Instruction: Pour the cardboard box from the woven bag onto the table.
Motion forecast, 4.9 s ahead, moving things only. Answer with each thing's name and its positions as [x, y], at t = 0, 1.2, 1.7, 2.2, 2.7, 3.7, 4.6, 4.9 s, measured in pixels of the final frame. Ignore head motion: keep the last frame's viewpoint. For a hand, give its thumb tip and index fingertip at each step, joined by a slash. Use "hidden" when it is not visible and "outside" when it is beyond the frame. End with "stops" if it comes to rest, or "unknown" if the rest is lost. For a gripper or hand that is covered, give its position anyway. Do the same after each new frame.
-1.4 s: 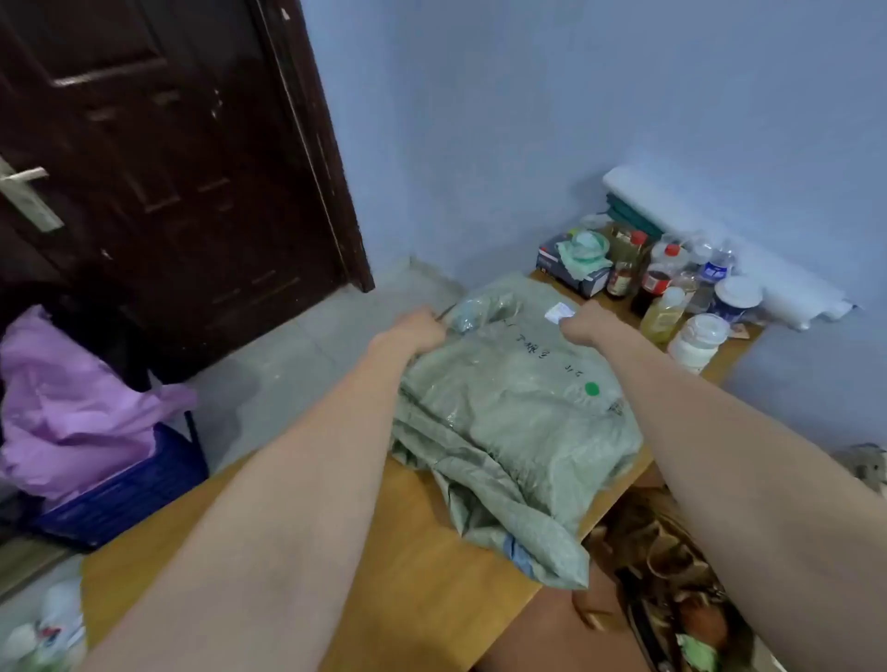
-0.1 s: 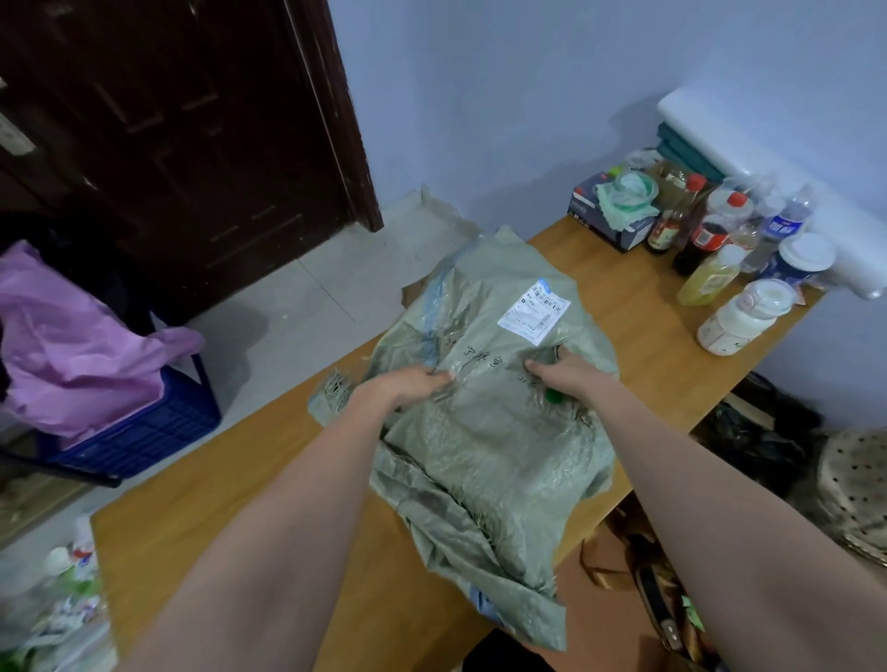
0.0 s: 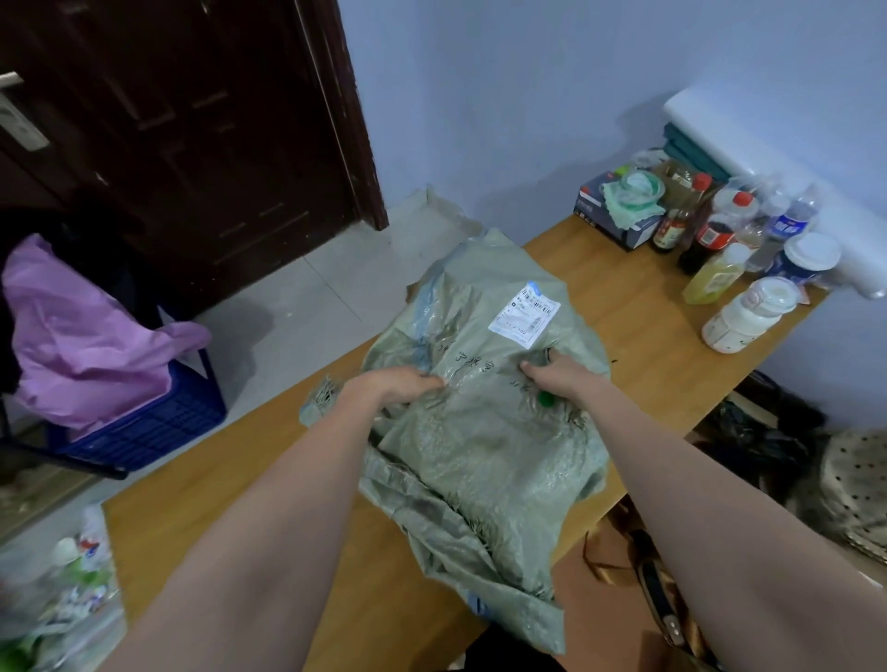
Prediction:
green woven bag: [478, 427] [470, 429] [472, 422] [458, 389] [435, 410] [417, 399] [417, 422] [401, 414]
left hand: [448, 381]/[431, 377] [435, 273]/[417, 271] [430, 283]/[422, 286] [374, 247]/[370, 254] [313, 253]/[317, 259] [267, 219]/[273, 226] [305, 232]/[305, 244] [269, 198]/[274, 211]
right hand: [519, 362]/[548, 349] [553, 337]/[551, 369] [550, 338]/[551, 358] [561, 278]/[553, 289] [543, 263]/[538, 280] [544, 195]/[536, 224] [462, 227]/[473, 231] [457, 177]/[460, 204]

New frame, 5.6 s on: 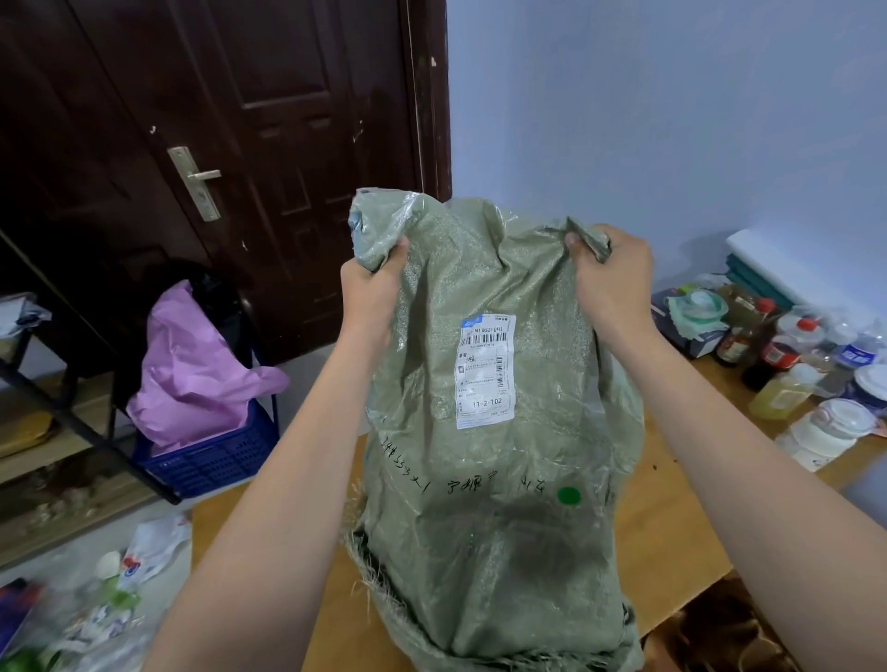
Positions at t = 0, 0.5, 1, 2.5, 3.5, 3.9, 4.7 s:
green woven bag: [492, 436] [478, 412] [462, 388] [463, 415] [463, 422] [453, 392] [453, 316]
left hand: [405, 238]/[409, 238] [376, 209]/[377, 203] [358, 197]/[359, 193] [454, 289]/[434, 247] [466, 328]/[437, 283] [409, 291]/[400, 272] [388, 210]/[385, 199]
right hand: [570, 234]/[574, 262] [548, 199]/[559, 232] [531, 192]/[543, 225] [471, 266]/[473, 239] [462, 348]/[467, 299] [498, 257]/[496, 256] [511, 174]/[505, 171]

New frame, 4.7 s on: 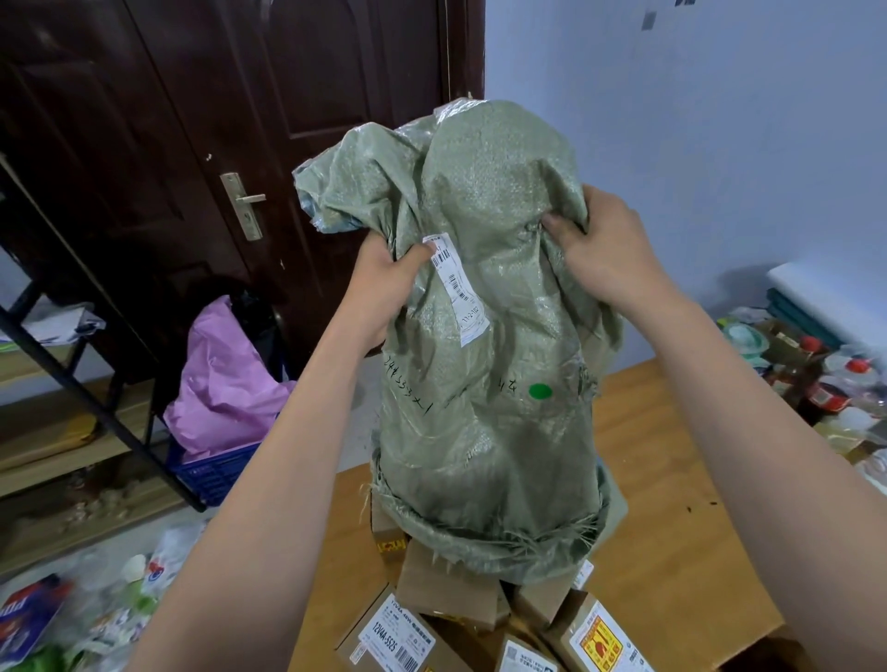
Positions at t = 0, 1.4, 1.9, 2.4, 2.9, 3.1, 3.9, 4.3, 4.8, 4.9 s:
green woven bag: [488, 346] [485, 292] [480, 286] [475, 271] [495, 306] [521, 294] [558, 325] [583, 306] [653, 320] [664, 331]
left hand: [430, 243]/[427, 233] [413, 182]/[407, 170] [414, 163]/[401, 151] [407, 132]/[398, 119] [507, 144]/[506, 136] [529, 275]/[485, 179] [529, 272]/[517, 258] [546, 251]/[550, 232] [641, 249]/[641, 233] [662, 264]/[657, 251]
right hand: [550, 213]/[545, 209] [559, 142]/[551, 144] [557, 133]/[550, 134] [553, 95]/[548, 114] [492, 228]/[523, 143] [563, 194]/[595, 140] [581, 260]/[565, 287] [651, 280]/[640, 320] [621, 327]/[687, 259] [628, 318]/[697, 269]

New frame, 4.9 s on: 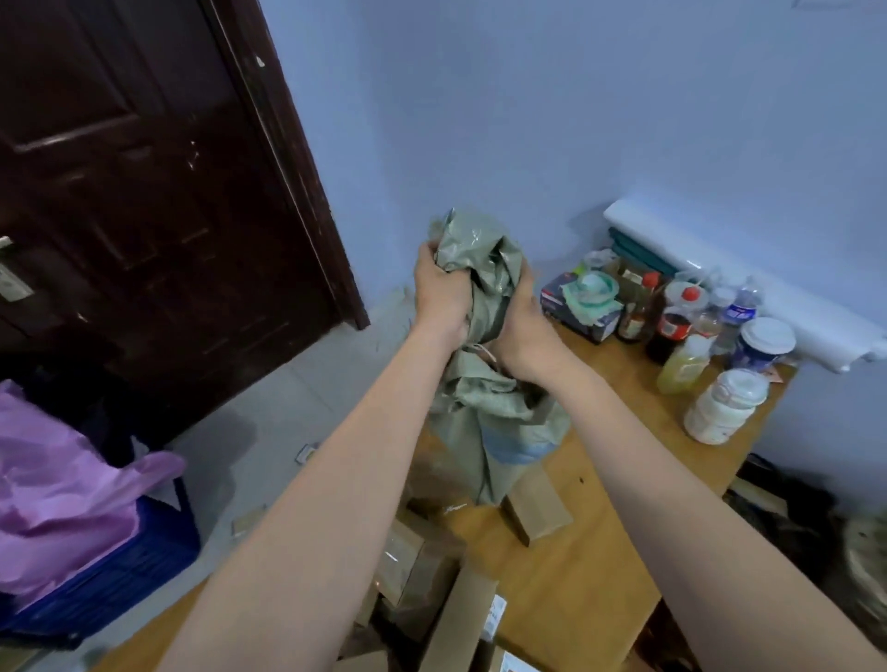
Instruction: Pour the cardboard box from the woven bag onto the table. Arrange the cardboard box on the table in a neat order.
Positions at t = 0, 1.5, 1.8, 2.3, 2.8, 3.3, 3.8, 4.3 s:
green woven bag: [485, 353] [600, 365] [599, 366] [602, 362] [546, 422] stops
left hand: [473, 260]/[462, 246] [585, 403]/[593, 357] [585, 403]/[591, 362] [596, 391]/[590, 341] [512, 360]/[505, 337] [307, 436]/[300, 409] [158, 616]/[153, 591] [143, 648]/[147, 619]
right hand: [450, 337]/[513, 255] [612, 399]/[623, 360] [608, 400]/[621, 364] [625, 392]/[637, 355] [534, 363]/[543, 334] [322, 431]/[327, 395] [202, 574]/[214, 520] [237, 560]/[238, 513]

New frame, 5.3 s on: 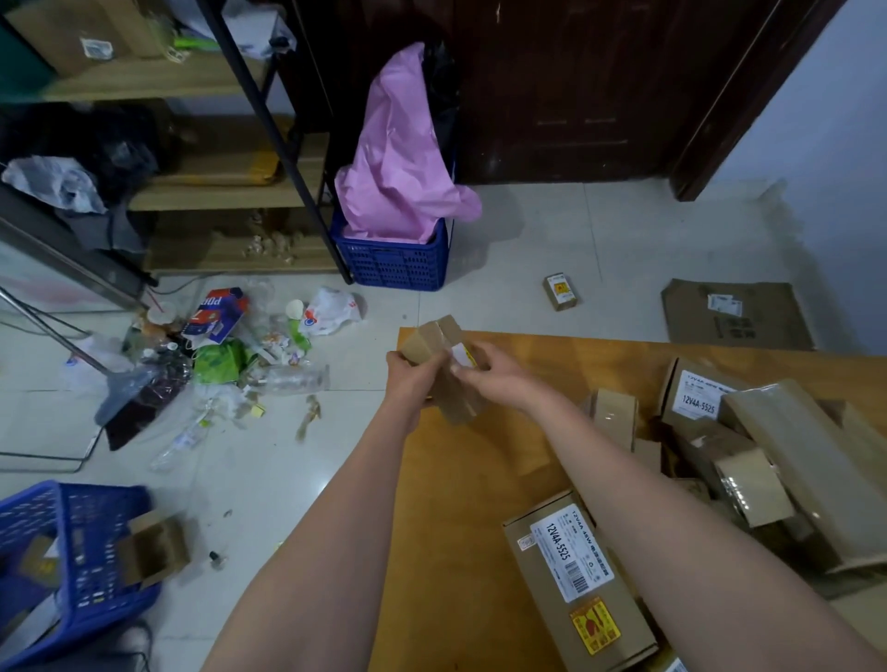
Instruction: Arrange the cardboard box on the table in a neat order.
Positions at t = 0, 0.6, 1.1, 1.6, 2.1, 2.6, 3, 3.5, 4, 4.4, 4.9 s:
small box with white label: [443, 367] [433, 378] [429, 360] [418, 360] stops
small box with white label and yellow sticker: [613, 420] [613, 420] [613, 420] [613, 420] [613, 420] [595, 439] [557, 408] [512, 399] [495, 368] [495, 361] [476, 365]
left hand: [449, 350]/[420, 354] [449, 379]/[399, 357] [421, 361]/[399, 349] [405, 364]/[404, 365] [464, 322]/[465, 308] [558, 382]/[579, 356] [539, 363]/[519, 352] [491, 387]/[469, 388] [486, 376]/[464, 371] [423, 360]/[419, 350] [441, 363]/[416, 323]
right hand: [450, 364]/[474, 342] [437, 394]/[453, 373] [430, 372]/[445, 361] [418, 371]/[430, 362] [500, 334]/[517, 325] [571, 404]/[610, 381] [572, 381]/[573, 371] [520, 358]/[529, 342] [501, 363]/[500, 368] [508, 350]/[503, 349] [490, 354]/[489, 350]

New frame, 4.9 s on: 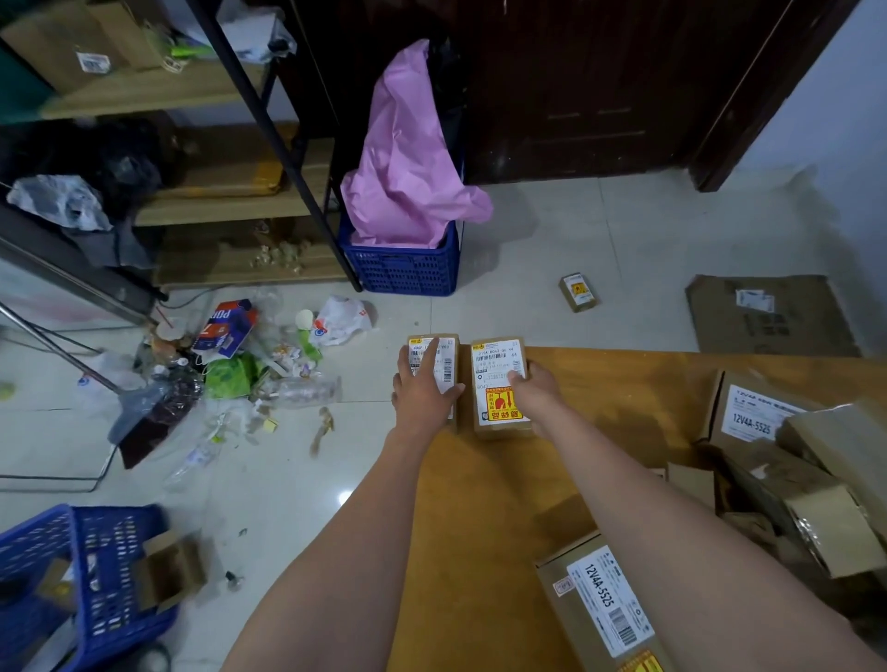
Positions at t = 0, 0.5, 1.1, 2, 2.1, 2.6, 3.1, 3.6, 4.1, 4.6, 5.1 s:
small taped box with white label: [818, 515] [818, 515] [818, 515] [818, 515] [818, 515] [798, 492] [778, 467] [756, 441] [633, 443] [569, 410] [562, 387]
left hand: [460, 383]/[432, 340] [464, 387]/[437, 342] [464, 387]/[440, 342] [539, 428]/[540, 399] [563, 443]/[565, 414] [748, 467]/[749, 439] [755, 493]/[772, 450] [751, 445]/[724, 400] [676, 460]/[637, 432] [558, 405]/[552, 410] [484, 385]/[467, 340]
right hand: [514, 373]/[512, 367] [502, 373]/[505, 371] [503, 372]/[506, 371] [572, 417]/[592, 413] [589, 432]/[607, 425] [784, 465]/[832, 426] [813, 522]/[847, 475] [830, 444]/[863, 418] [681, 402]/[686, 370] [587, 418]/[606, 412] [558, 381]/[577, 380]

